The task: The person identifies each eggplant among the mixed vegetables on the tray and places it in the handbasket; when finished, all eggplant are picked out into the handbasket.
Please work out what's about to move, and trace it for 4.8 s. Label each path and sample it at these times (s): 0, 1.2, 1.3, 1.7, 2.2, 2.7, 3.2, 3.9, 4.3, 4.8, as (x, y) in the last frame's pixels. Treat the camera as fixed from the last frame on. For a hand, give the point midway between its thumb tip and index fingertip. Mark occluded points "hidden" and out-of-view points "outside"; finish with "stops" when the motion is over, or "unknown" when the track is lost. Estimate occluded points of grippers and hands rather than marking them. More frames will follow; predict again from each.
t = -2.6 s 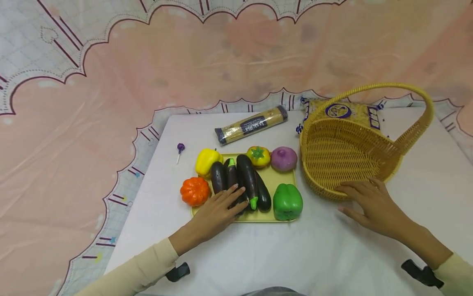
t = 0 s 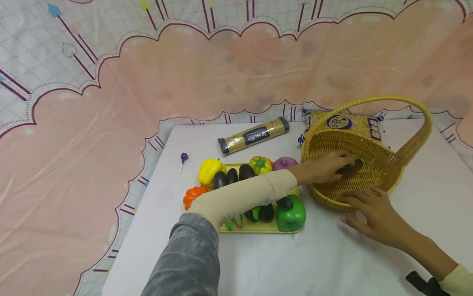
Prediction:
dark eggplant with small green stem: (344, 169) (328, 161) stops
long dark eggplant with green stem: (251, 189) (251, 189) (251, 189) (251, 189) (251, 185) (252, 184) (256, 174) (321, 166) (349, 167) (347, 169)
left hand: (344, 171) (307, 191) (295, 189) (253, 187) (245, 184) (245, 182) (251, 173) (309, 167) (336, 167) (340, 171)
right hand: (334, 210) (332, 210) (332, 210) (333, 211) (333, 210) (334, 205) (332, 202) (323, 203) stops

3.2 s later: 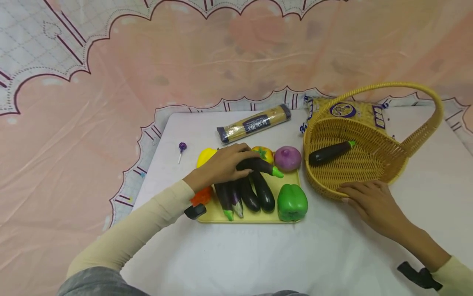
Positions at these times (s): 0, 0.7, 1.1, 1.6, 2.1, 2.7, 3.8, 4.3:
long dark eggplant with green stem: (256, 165) (324, 156) (353, 158) (350, 160) (345, 168) stops
left hand: (252, 164) (311, 158) (339, 158) (343, 161) (341, 165) (331, 170) (264, 192) (263, 195)
right hand: (335, 194) (325, 194) stops

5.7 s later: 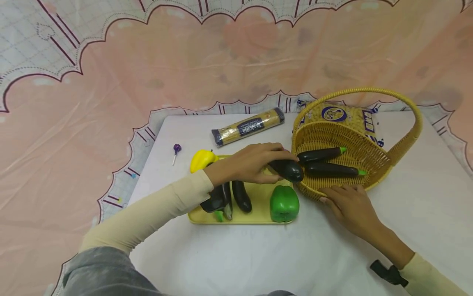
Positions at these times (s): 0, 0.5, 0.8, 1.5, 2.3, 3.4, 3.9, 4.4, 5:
plump dark eggplant with green cap: (282, 167) (320, 147) (338, 147) (342, 154) (339, 157) (334, 158) stops
left hand: (285, 169) (321, 147) (338, 148) (348, 156) (346, 153) (256, 171) (238, 179) (237, 186) (240, 189)

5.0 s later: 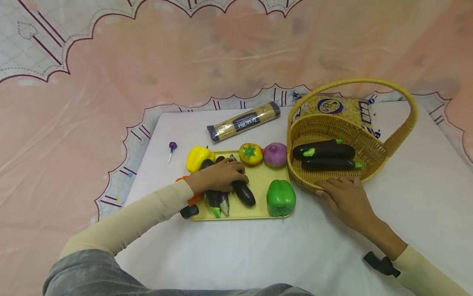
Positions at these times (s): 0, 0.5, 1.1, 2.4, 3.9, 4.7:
dark eggplant with purplish stem: (241, 184) (250, 182) (285, 164) (347, 161) (337, 171) (337, 171)
left hand: (236, 185) (245, 183) (279, 167) (343, 163) (302, 174) (230, 184)

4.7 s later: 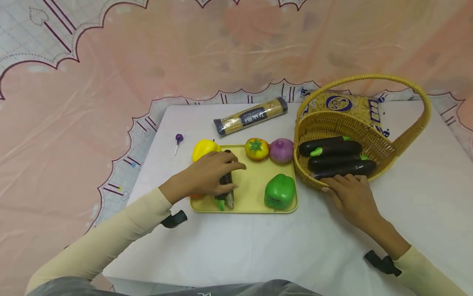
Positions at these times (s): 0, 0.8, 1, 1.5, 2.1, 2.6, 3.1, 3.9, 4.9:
dark eggplant with bright green stem: (217, 181) (217, 181) (218, 178) (220, 176) (242, 170) (288, 154) (325, 144) (345, 152) (340, 157)
left hand: (237, 178) (217, 182) (216, 181) (217, 182) (239, 171) (276, 156) (316, 147) (346, 151) (352, 153)

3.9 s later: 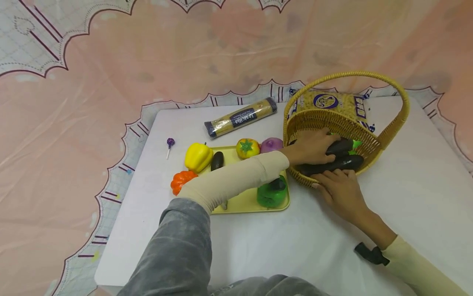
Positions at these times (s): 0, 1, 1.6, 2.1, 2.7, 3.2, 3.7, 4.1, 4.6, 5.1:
dark eggplant with bright green stem: (332, 148) (328, 153) stops
purple eggplant with pale stem: (220, 179) (220, 179) (220, 179) (220, 179) (220, 179) (220, 179) (221, 178) (221, 178) (226, 173) (246, 160)
left hand: (333, 148) (339, 149) (306, 163) (246, 165) (225, 171) (215, 179) (218, 175) (218, 175) (222, 172) (238, 164)

